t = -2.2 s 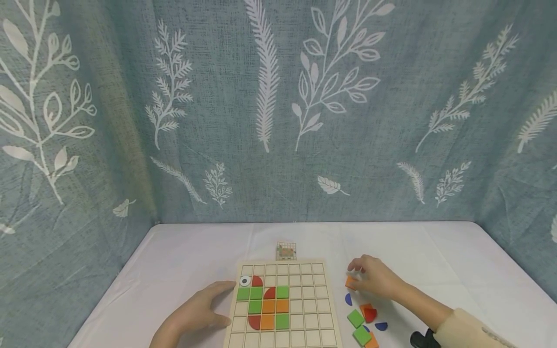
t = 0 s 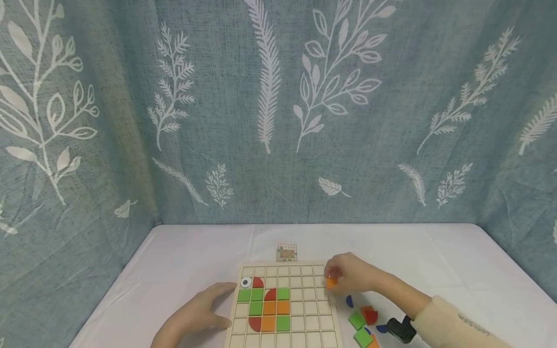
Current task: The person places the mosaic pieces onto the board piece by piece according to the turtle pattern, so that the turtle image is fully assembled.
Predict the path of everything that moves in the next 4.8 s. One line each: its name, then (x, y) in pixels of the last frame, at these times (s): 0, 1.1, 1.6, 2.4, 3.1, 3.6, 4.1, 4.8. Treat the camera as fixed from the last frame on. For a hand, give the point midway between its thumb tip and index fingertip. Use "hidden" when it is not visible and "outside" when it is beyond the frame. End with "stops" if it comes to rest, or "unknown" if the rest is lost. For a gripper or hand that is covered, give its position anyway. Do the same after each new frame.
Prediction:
orange square tile: (332, 282) (294, 293) stops
right hand: (317, 281) (281, 291) (281, 292) (291, 297) (322, 301) (336, 307) (340, 314) (340, 319)

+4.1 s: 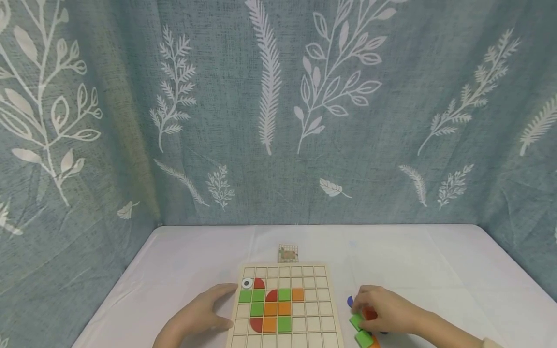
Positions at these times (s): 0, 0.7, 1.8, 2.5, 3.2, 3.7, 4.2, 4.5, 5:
green square tile: (357, 321) (358, 322) (357, 324) (355, 320) (360, 316) (350, 311) (317, 314) (305, 311) (300, 308)
right hand: (341, 315) (341, 319) (341, 322) (336, 320) (344, 315) (335, 309) (304, 312) (291, 310) (285, 305)

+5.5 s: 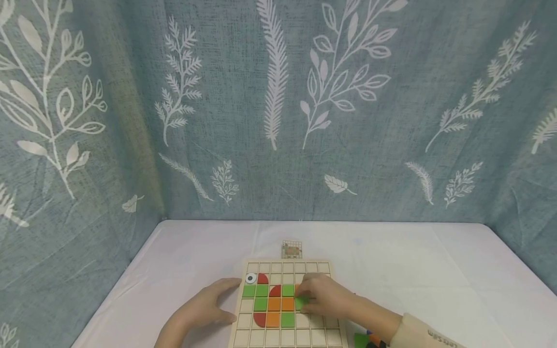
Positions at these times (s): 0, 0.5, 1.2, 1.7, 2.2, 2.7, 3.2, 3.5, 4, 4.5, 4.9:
orange square tile: (376, 340) (376, 340) (376, 340) (376, 340) (376, 340) (376, 340) (376, 340) (375, 338) (387, 327) (365, 316) (335, 311)
right hand: (287, 300) (288, 303) (301, 309) (332, 313) (348, 329) (352, 344) (351, 343) (352, 340) (366, 327) (347, 316) (316, 312)

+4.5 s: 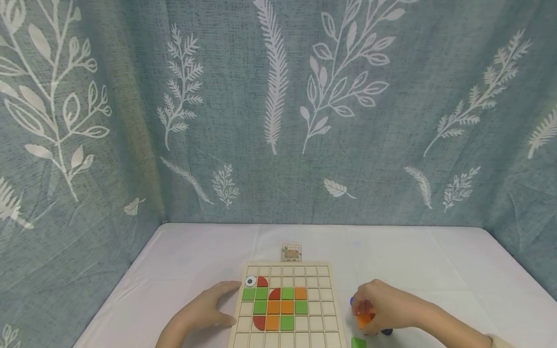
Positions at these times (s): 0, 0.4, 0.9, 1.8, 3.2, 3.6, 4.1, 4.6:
orange square tile: (364, 319) (334, 315) (308, 319) (301, 321) stops
right hand: (345, 319) (315, 315) (291, 317) (283, 321) (338, 300) stops

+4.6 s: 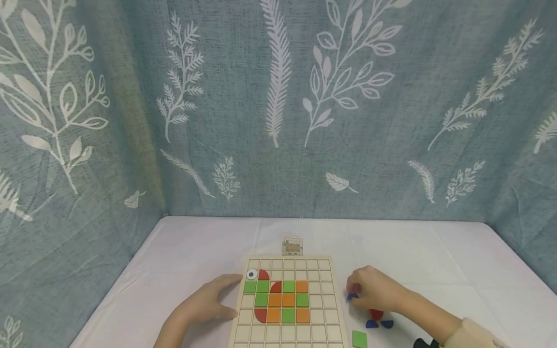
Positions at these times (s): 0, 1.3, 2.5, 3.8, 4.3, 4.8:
blue semicircle tile: (352, 297) (275, 328) (272, 336) stops
right hand: (336, 296) (263, 326) (260, 333) (339, 308) (353, 321) (354, 321)

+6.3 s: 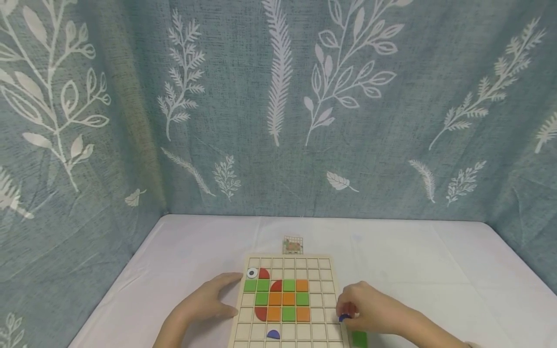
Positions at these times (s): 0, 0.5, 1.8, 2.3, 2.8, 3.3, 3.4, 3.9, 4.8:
blue semicircle tile: (345, 317) (307, 324) (302, 335) stops
right hand: (328, 315) (291, 322) (285, 335) (301, 325) (346, 312) (369, 315) (368, 315) (364, 313) (367, 299)

